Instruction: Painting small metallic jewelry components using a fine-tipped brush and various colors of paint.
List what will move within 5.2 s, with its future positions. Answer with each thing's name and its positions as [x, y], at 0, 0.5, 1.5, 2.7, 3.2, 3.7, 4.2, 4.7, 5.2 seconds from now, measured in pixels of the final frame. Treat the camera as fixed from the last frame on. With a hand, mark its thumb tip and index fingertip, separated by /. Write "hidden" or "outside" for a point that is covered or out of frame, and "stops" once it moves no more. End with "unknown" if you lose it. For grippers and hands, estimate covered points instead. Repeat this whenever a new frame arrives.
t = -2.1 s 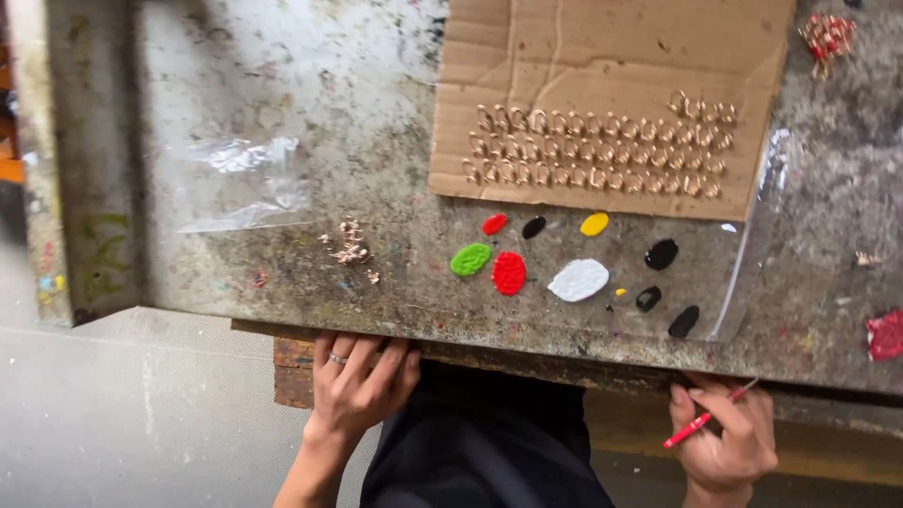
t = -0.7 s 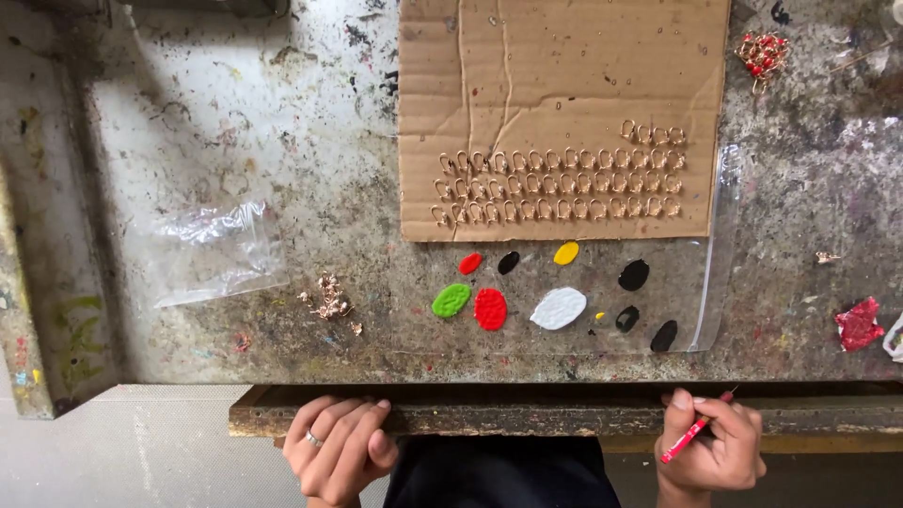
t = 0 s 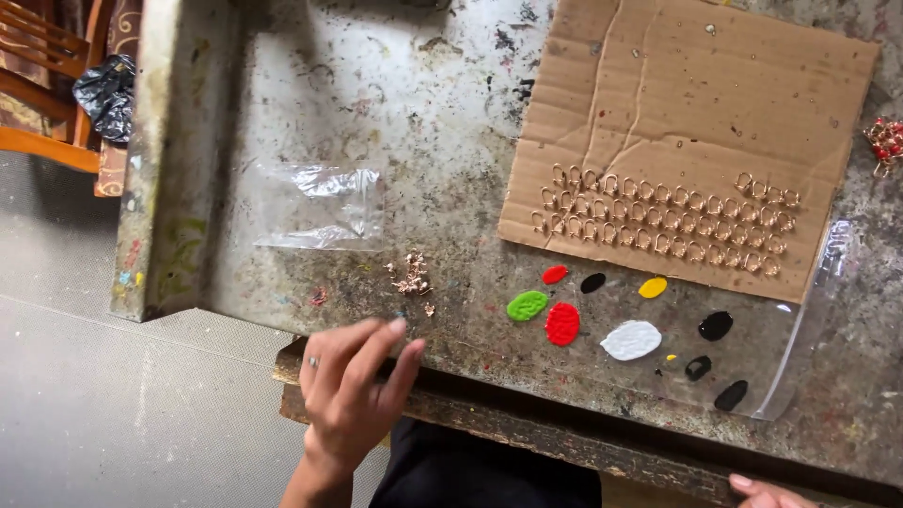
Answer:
red fine-tipped brush: outside outside outside [818, 479] [813, 475] [811, 473] [810, 481] outside [628, 483]
small rose-gold jewelry piece: hidden hidden [483, 452] [510, 416] [505, 416] [509, 414] [505, 413] [525, 413] [527, 425]
left hand: [422, 340]/[396, 328] [464, 394]/[463, 389] [480, 442]/[479, 426] [504, 418]/[501, 409] [499, 413]/[494, 409] [503, 411]/[497, 408] [497, 412]/[491, 409] [524, 422]/[515, 414] [521, 422]/[520, 419]
right hand: [762, 482]/[768, 484] [748, 487]/[748, 468] outside [793, 445]/[798, 454] [789, 442]/[794, 446] [787, 441]/[794, 446] [786, 452]/[797, 454] outside/[622, 491] [589, 466]/[598, 469]

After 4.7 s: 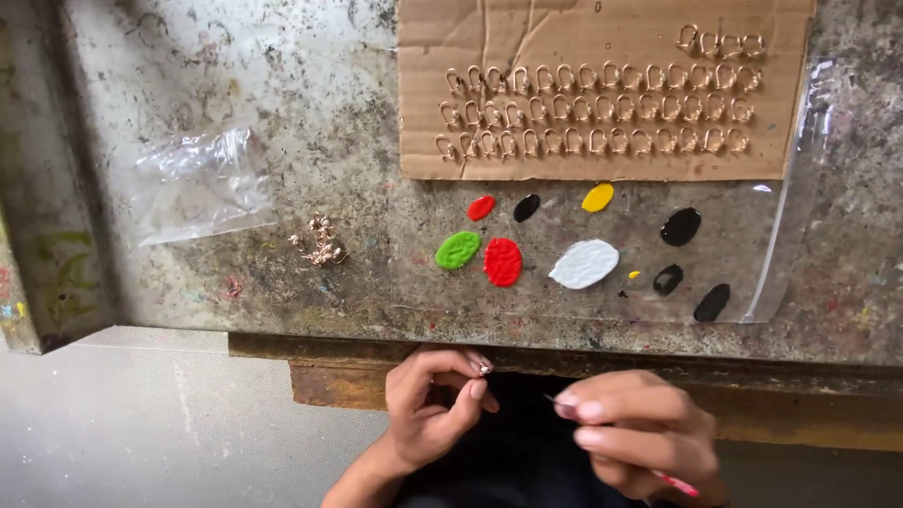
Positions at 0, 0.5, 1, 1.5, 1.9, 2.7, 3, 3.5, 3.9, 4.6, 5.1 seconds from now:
red fine-tipped brush: [632, 453] [592, 427] [606, 433] [607, 423] [628, 417] [603, 405] [597, 405] [596, 405] [674, 457] [804, 382] [803, 382]
small rose-gold jewelry piece: [483, 368] [484, 381] [499, 381] [502, 379] [506, 363] stops
left hand: [481, 378]/[472, 371] [477, 379]/[475, 376] [488, 380]/[485, 379] [483, 375]/[488, 375] [493, 356]/[492, 364] [492, 350]/[495, 354] stops
right hand: [597, 461]/[586, 437] [549, 415]/[556, 417] [555, 420]/[571, 416] [556, 413]/[573, 403] [574, 402]/[589, 392] [544, 380]/[557, 381] [540, 378]/[554, 383] [542, 381]/[555, 381] [624, 420]/[637, 428] [762, 341]/[778, 350] [768, 343]/[776, 349]

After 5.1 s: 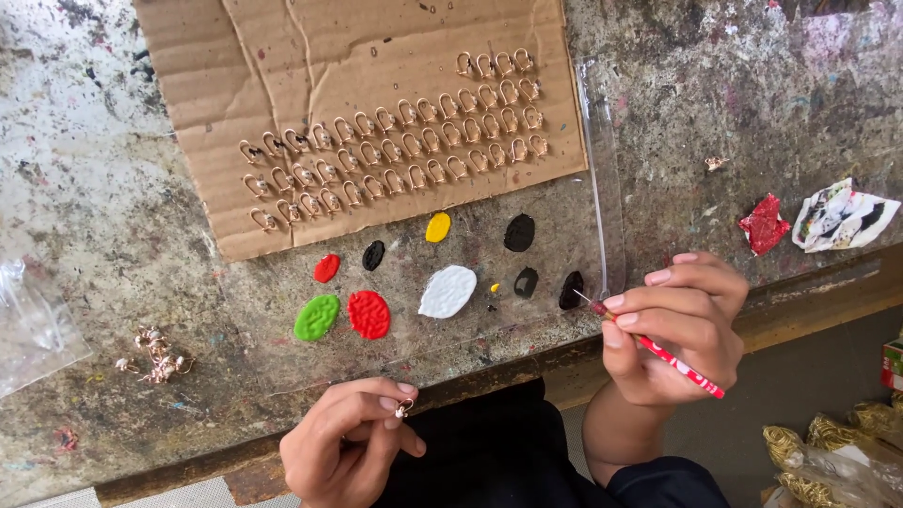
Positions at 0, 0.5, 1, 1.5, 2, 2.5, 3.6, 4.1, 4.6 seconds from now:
red fine-tipped brush: [653, 347] [651, 346] [647, 353] [502, 443] [484, 437] stops
small rose-gold jewelry piece: [404, 408] [406, 407] [407, 409] [400, 410] [395, 412] [397, 412] [396, 415] [389, 425] [393, 425]
left hand: [389, 403]/[387, 414] [391, 402]/[388, 414] [389, 402]/[396, 412] [382, 411]/[388, 407] [379, 413]/[382, 408] stops
right hand: [617, 321]/[628, 322] [616, 323]/[627, 323] [612, 331]/[624, 326] [447, 434]/[460, 429] [429, 421]/[444, 427] [430, 429]/[446, 429] [431, 427]/[448, 427] [433, 441]/[446, 433] [431, 442]/[443, 435]

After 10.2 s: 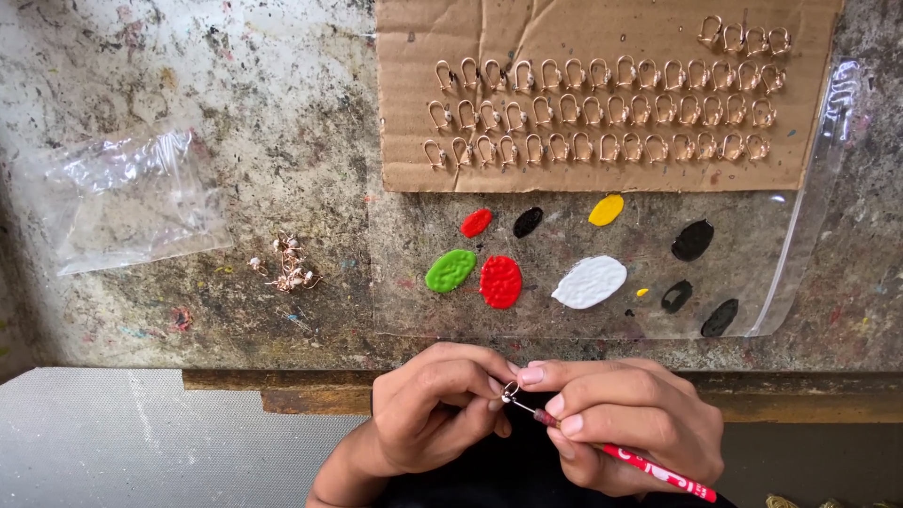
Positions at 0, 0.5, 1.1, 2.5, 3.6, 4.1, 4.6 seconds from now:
red fine-tipped brush: [615, 450] [614, 452] [615, 451] [629, 464] [561, 460] [618, 476] [609, 467]
small rose-gold jewelry piece: [508, 392] [509, 392] [510, 393] [511, 399] [508, 454] [501, 407] [487, 386]
left hand: [492, 397]/[491, 389] [495, 396]/[491, 390] [495, 396]/[491, 392] [499, 404]/[495, 392] [502, 444]/[495, 421] [485, 399]/[482, 411] [471, 379]/[472, 379]
right hand: [553, 423]/[569, 428] [554, 424]/[570, 430] [555, 425]/[570, 428] [572, 449]/[567, 427] [515, 456]/[510, 437] [543, 443]/[546, 426] [543, 428]/[549, 432]

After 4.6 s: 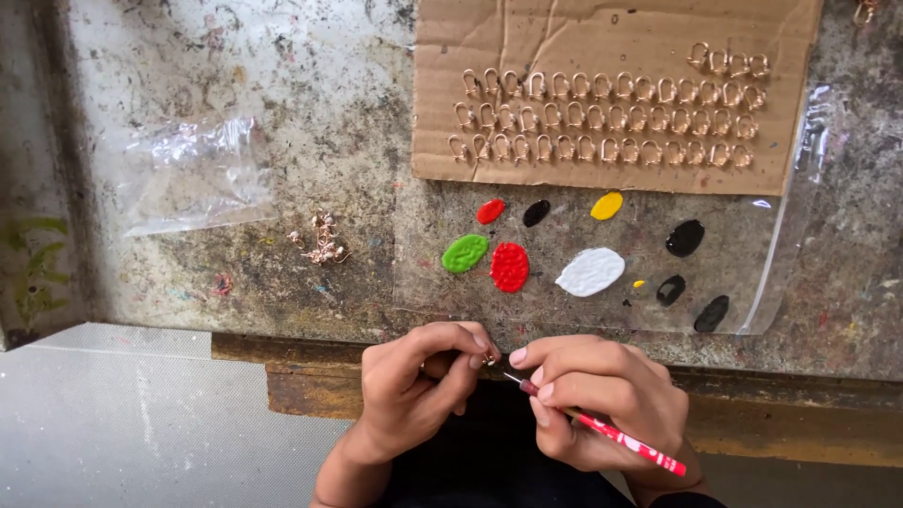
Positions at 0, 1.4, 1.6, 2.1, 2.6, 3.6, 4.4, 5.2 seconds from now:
red fine-tipped brush: [597, 425] [566, 416] [565, 415] [565, 415] [564, 415] [563, 416] [563, 415] [605, 421]
right hand: [539, 390]/[544, 394] [511, 387]/[522, 388] [510, 389]/[522, 389] [513, 389]/[525, 389] [512, 391]/[523, 389] [512, 392]/[524, 389] [513, 390]/[524, 391] [557, 397]/[564, 389]

